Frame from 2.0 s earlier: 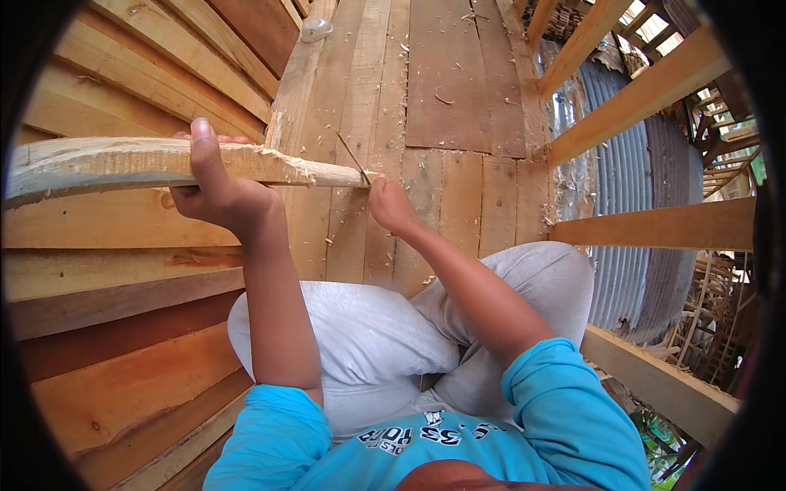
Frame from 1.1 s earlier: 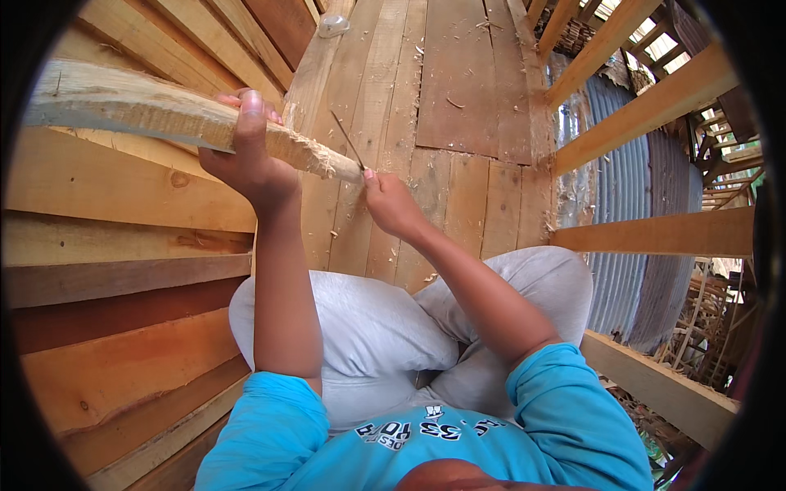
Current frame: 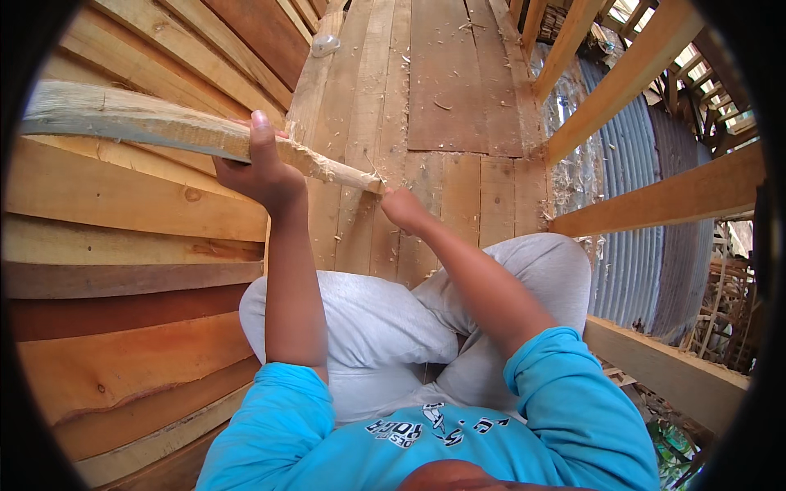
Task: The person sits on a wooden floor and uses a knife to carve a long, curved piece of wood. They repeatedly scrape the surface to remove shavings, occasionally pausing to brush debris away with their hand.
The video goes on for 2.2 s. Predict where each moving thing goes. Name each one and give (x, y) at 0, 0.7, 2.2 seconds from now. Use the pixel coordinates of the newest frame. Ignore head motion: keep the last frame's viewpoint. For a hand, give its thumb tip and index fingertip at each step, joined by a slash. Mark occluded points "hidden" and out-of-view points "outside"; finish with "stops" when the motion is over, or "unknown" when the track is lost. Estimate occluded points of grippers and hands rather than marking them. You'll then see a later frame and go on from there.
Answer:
long carved piece of wood: (209, 133) (207, 145) (203, 97)
carving knife: (382, 187) (361, 172) (343, 112)
left hand: (257, 114)/(253, 123) (249, 120)/(247, 130) (275, 107)/(256, 110)
right hand: (385, 189)/(388, 207) (363, 182)/(369, 205) (290, 138)/(334, 128)

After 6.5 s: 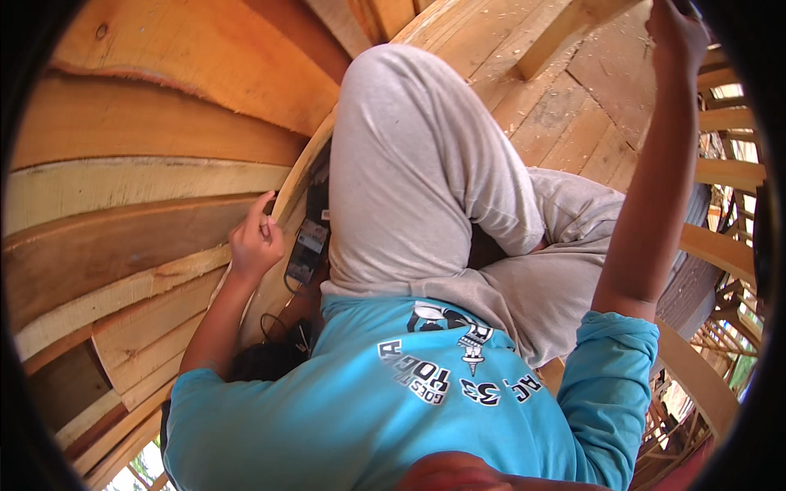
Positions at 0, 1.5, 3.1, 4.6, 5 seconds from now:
carving knife: hidden (524, 38) (519, 44) (526, 65) (528, 51)
left hand: (269, 222)/(268, 194) outside outside outside outside

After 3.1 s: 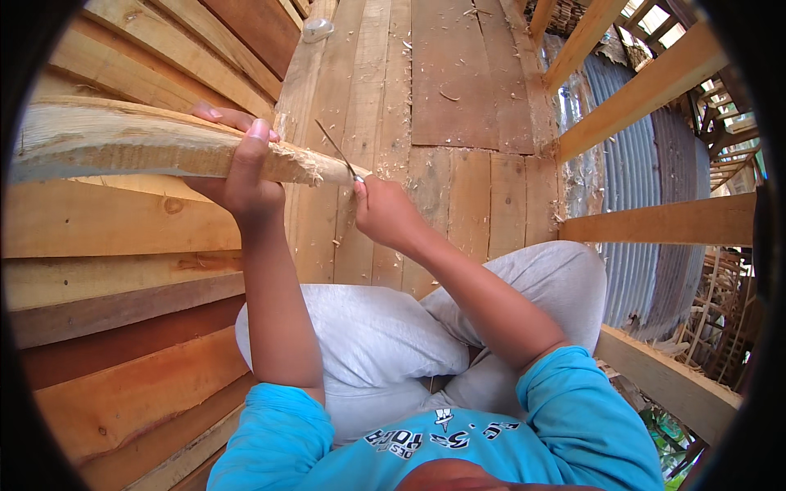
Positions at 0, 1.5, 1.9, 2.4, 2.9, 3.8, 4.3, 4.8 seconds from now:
long carved piece of wood: (203, 149) (191, 136) (169, 146) (157, 163) (171, 161) stops
carving knife: (350, 169) (377, 172) (364, 166) (353, 160) (363, 155) (365, 156) (368, 152) (371, 159)
left hand: (258, 127)/(213, 106) (258, 112)/(228, 110) (232, 117)/(199, 118) (232, 126)/(195, 125) (232, 125)/(202, 126) (229, 130)/(196, 130) (228, 127)/(197, 128) (227, 135)/(196, 128)
right hand: (360, 184)/(367, 195) (381, 187)/(384, 195) (369, 178)/(373, 192) (366, 173)/(368, 181) (371, 172)/(377, 188) (374, 173)/(382, 187) stops

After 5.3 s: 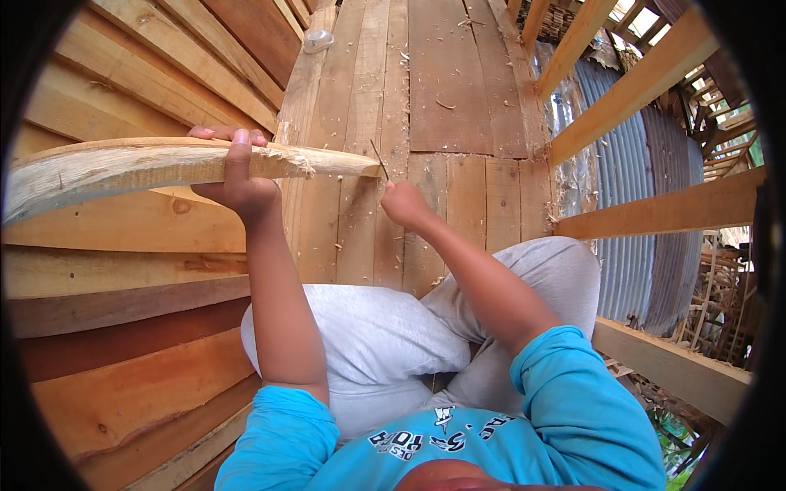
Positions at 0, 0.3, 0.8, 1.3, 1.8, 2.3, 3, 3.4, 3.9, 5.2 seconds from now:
long carved piece of wood: (196, 161) (198, 162) (191, 167) (157, 186) (156, 188) (181, 166) (193, 166) (192, 169) (190, 169) (196, 155)
carving knife: (386, 173) (377, 171) (389, 171) (374, 172) (370, 167) (372, 167) (377, 177) (362, 168) (383, 174) (392, 181)
left hand: (242, 136)/(213, 129) (239, 131)/(210, 136) (236, 135)/(207, 138) (207, 148)/(178, 155) (220, 155)/(194, 155) (237, 152)/(210, 134) (228, 151)/(205, 138) (222, 144)/(199, 144) (222, 141)/(199, 146) (264, 129)/(231, 128)
right hand: (384, 185)/(390, 208) (378, 181)/(385, 198) (391, 186)/(399, 196) (379, 180)/(390, 193) (378, 177)/(386, 197) (377, 178)/(383, 195) (376, 182)/(381, 198) (374, 181)/(379, 198) (382, 183)/(389, 196) (396, 190)/(403, 197)

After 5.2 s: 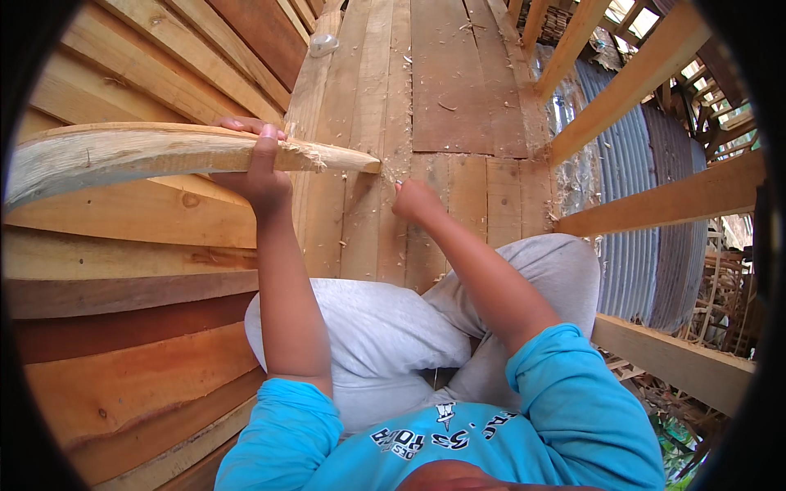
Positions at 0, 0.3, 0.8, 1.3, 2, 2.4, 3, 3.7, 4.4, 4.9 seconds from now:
long carved piece of wood: (206, 149) (218, 132) (188, 178) (195, 164) (196, 165) (198, 162) (174, 180) (161, 196) stops
carving knife: (394, 180) (397, 180) (385, 156) (385, 177) (375, 166) (394, 173) (384, 221) (364, 216) (422, 160) (404, 168)
left hand: (270, 126)/(239, 125) (301, 120)/(268, 116) (235, 150)/(212, 154) (235, 138)/(215, 142) (235, 138)/(214, 141) (231, 137)/(209, 141) (196, 143)/(182, 156) (177, 160)/(156, 169) (178, 163)/(156, 166) (185, 159)/(163, 162)
right hand: (397, 189)/(405, 197) (397, 191)/(405, 195) (386, 175)/(396, 190) (389, 182)/(398, 195) (381, 176)/(391, 191) (400, 186)/(407, 192) (414, 222)/(414, 214) (388, 212)/(387, 201) (450, 171)/(449, 157) (434, 175)/(432, 167)

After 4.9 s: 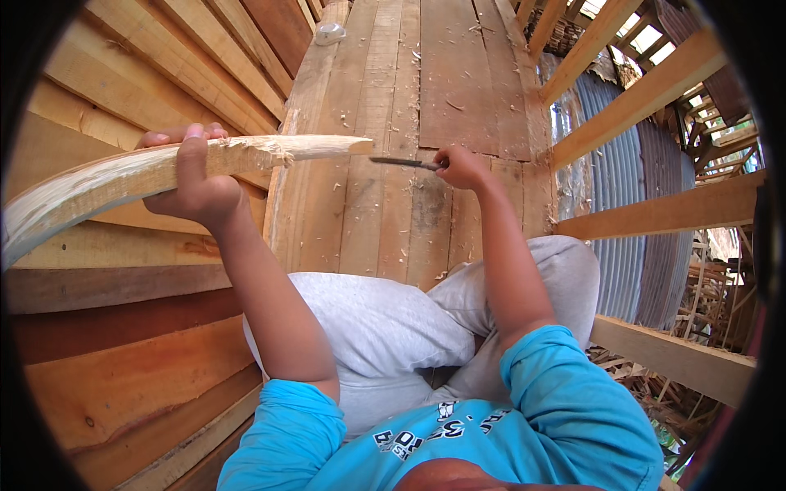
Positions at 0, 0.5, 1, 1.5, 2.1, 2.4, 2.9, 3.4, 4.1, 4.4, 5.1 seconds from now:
long carved piece of wood: (166, 168) (186, 150) (198, 138) (195, 129) (198, 124) (197, 125) (201, 127) (198, 127) (200, 122) (202, 122) (208, 116)
carving knife: (418, 163) (418, 187) (413, 169) (414, 181) stops
left hand: (195, 132)/(168, 134) (223, 121)/(196, 118) (245, 114)/(216, 110) (246, 107)/(229, 116) (251, 105)/(220, 105) (248, 104)/(219, 105) (243, 108)/(222, 103) (244, 103)/(222, 111) (249, 102)/(226, 106) (247, 104)/(223, 104) (262, 100)/(240, 99)
right hand: (440, 173)/(438, 165) (443, 180)/(439, 172) (426, 181)/(432, 176) (442, 115)/(464, 102) (402, 117)/(404, 109) (407, 109)/(406, 112) (416, 104)/(409, 100) (421, 136)/(418, 131) (412, 127)/(412, 128) (440, 114)/(440, 114) (493, 145)/(491, 147)

